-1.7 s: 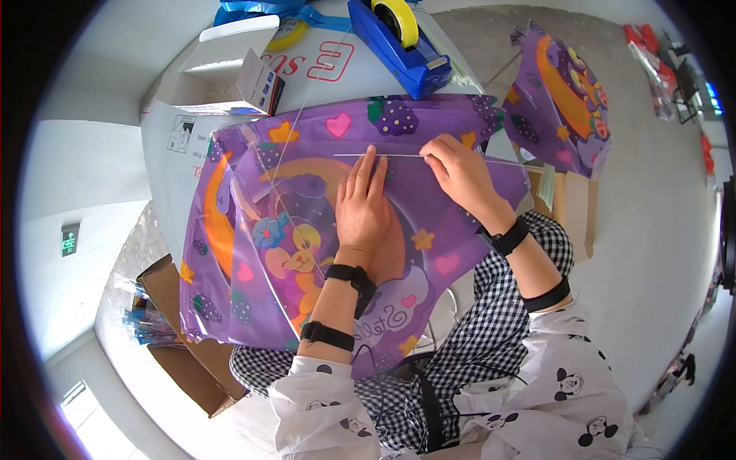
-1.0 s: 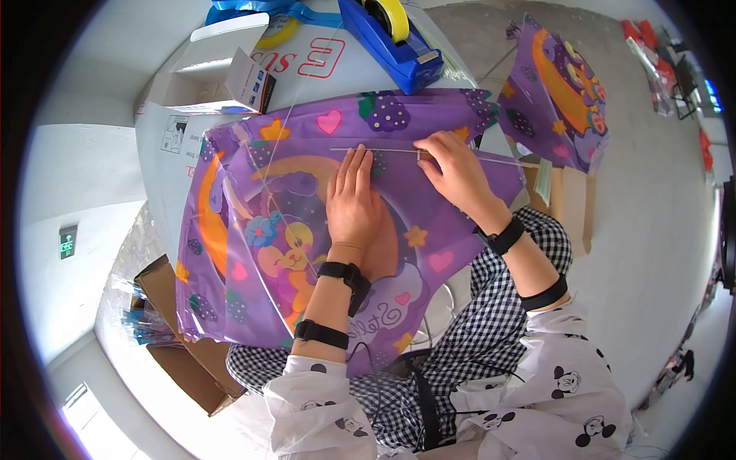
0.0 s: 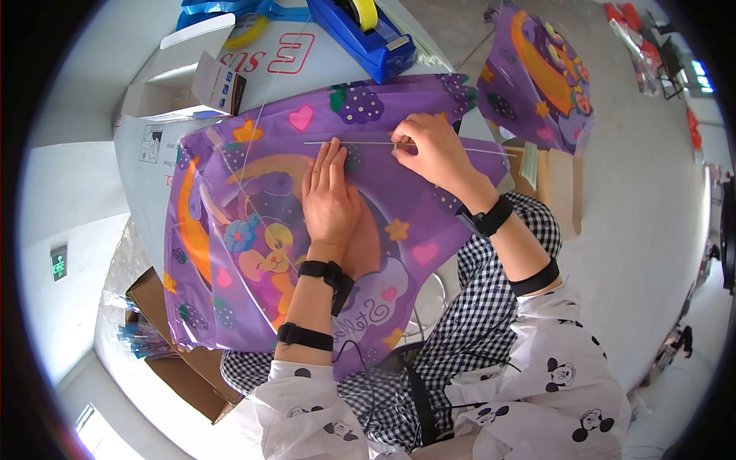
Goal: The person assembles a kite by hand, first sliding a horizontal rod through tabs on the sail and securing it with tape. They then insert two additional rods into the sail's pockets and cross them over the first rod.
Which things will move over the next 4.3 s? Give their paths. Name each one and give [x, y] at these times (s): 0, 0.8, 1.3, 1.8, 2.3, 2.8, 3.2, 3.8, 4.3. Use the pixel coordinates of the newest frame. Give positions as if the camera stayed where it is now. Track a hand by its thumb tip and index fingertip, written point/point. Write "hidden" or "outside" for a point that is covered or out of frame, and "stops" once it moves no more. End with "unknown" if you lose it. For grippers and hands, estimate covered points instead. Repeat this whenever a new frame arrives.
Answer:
thin white rod with connector: [396, 144] [413, 143] [409, 146] [382, 169] [384, 159] [384, 159] [384, 160] [388, 159] [392, 158]
left hand: [339, 179]/[342, 150] [339, 180]/[343, 150] [342, 180]/[345, 151] [319, 200]/[322, 172] stops
right hand: [398, 151]/[404, 144] [417, 149]/[422, 142] [417, 151]/[421, 144] [394, 169]/[390, 161] [395, 163]/[397, 155] stops

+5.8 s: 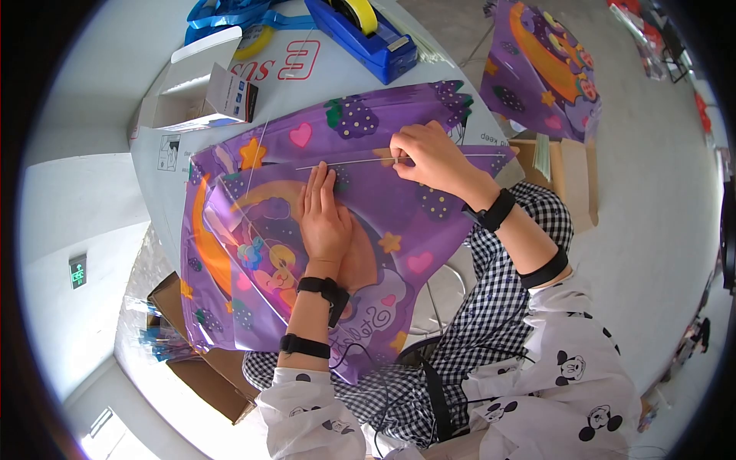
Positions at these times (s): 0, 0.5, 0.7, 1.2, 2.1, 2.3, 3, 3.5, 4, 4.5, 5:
long strip of clear tape: hidden hidden hidden [396, 27] [453, 87] [478, 133] [497, 160] [484, 187] [386, 167] [395, 154] [394, 155]
left hand: [331, 205]/[332, 171] [332, 203]/[332, 173] [330, 202]/[328, 172] [389, 170]/[393, 152] [377, 55]/[406, 52] [378, 53]/[406, 52] [408, 50]/[406, 55] [289, 96]/[290, 75] [239, 198]/[236, 189] [258, 180]/[257, 180] [254, 177]/[256, 177]
right hand: [400, 165]/[403, 156] [400, 167]/[401, 152] [401, 163]/[402, 145] [390, 30]/[403, 35] [501, 142]/[497, 150] [548, 230]/[547, 236] [561, 276]/[561, 281] [579, 260]/[579, 259] [520, 170]/[518, 163] [522, 158]/[518, 156] [514, 153]/[515, 154]

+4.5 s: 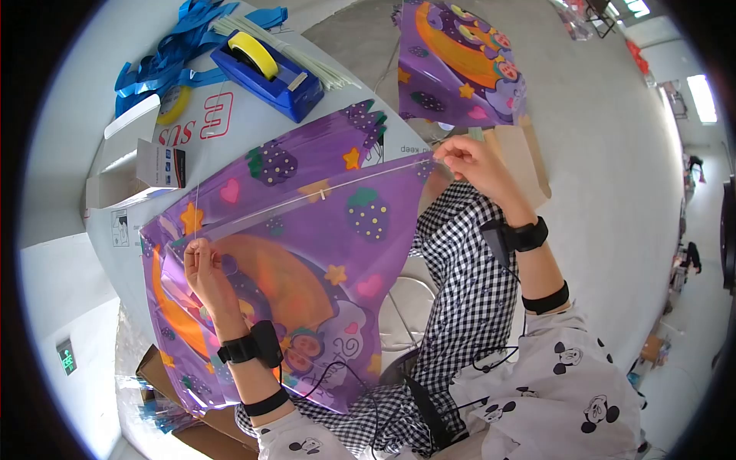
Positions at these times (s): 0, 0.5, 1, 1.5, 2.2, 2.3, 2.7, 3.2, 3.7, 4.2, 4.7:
left hand: [200, 243]/[200, 243] [197, 241]/[199, 240] [208, 235]/[209, 237] [212, 231]/[211, 232] stops
right hand: [445, 160]/[441, 160] [436, 158]/[438, 158] [436, 157]/[441, 147] [433, 156]/[441, 146] [432, 155]/[440, 146] [432, 155]/[440, 146] [433, 157]/[439, 147] [432, 157]/[441, 146] [431, 158]/[440, 153] [434, 149]/[443, 147] [223, 226]/[218, 214]

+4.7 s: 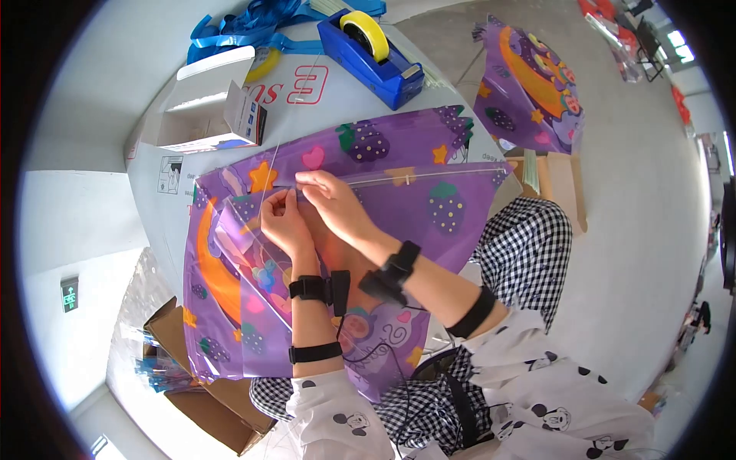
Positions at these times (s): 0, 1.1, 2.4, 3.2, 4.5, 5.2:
thin white rod with connector: [258, 209] [258, 209] [258, 209] [258, 209] [386, 185] [385, 193]
right hand: [307, 188]/[300, 176] [438, 172]/[429, 160] [449, 185]/[445, 173] [300, 170]/[288, 166] [335, 174]/[337, 177] [340, 178]/[339, 180]

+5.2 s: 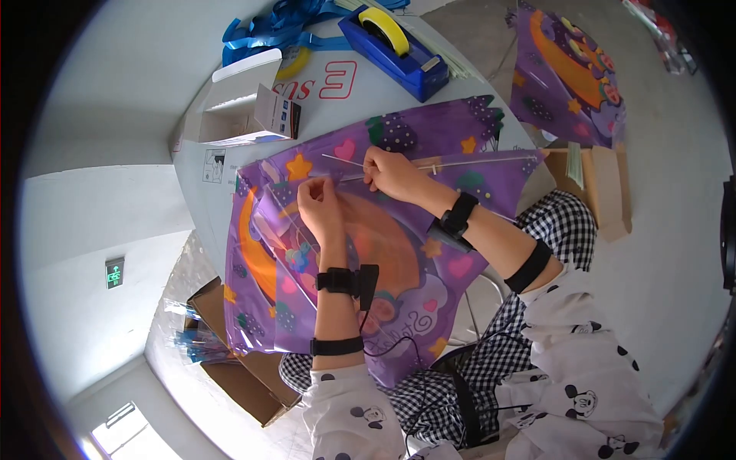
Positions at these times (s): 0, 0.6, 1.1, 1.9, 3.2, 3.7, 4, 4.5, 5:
thin white rod with connector: [416, 184] [413, 178] [415, 177] [415, 178] [417, 177] [416, 180] [412, 180] [428, 176] [428, 173]
left hand: [327, 181]/[322, 182] [328, 184]/[322, 184] [326, 181]/[321, 184] [342, 186]/[327, 184] [332, 183]/[330, 185] [332, 183]/[331, 184] [331, 180]/[328, 183] [324, 182]/[320, 184] [322, 180]/[320, 183]

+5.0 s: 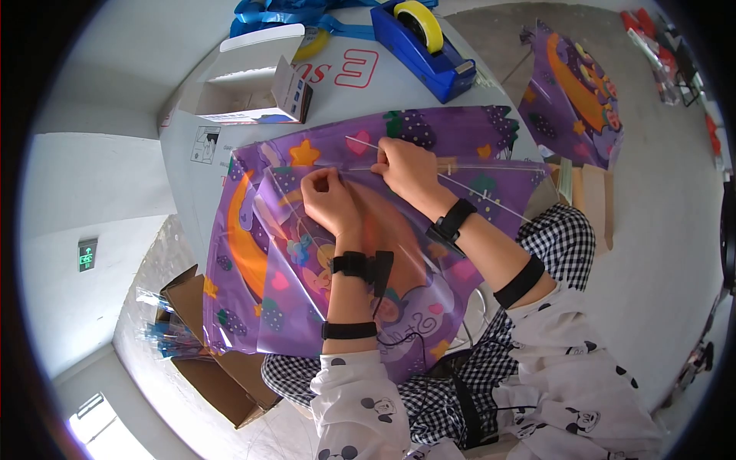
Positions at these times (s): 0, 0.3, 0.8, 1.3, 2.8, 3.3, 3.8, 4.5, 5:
thin white rod with connector: [439, 175] [440, 175] [424, 159] [394, 74] [460, 117] stops
small scrap of clear tape: hidden [258, 190] [349, 218] [330, 246] [501, 292] [484, 73] [473, 70] [475, 62] [501, 105]
left hand: [331, 169]/[328, 173] [269, 187]/[262, 191] [374, 230]/[366, 223] [328, 265]/[324, 248] [501, 301]/[494, 293] [483, 76]/[472, 72] [469, 63]/[458, 60] [469, 40]/[457, 40] [492, 107]/[496, 100]
right hand: [376, 166]/[387, 162] [377, 166]/[387, 161] [370, 178]/[350, 169] [344, 80]/[338, 57] [511, 299]/[511, 285] [491, 79]/[486, 83] [479, 73]/[488, 69] [491, 74]/[495, 69] [513, 102]/[518, 72]

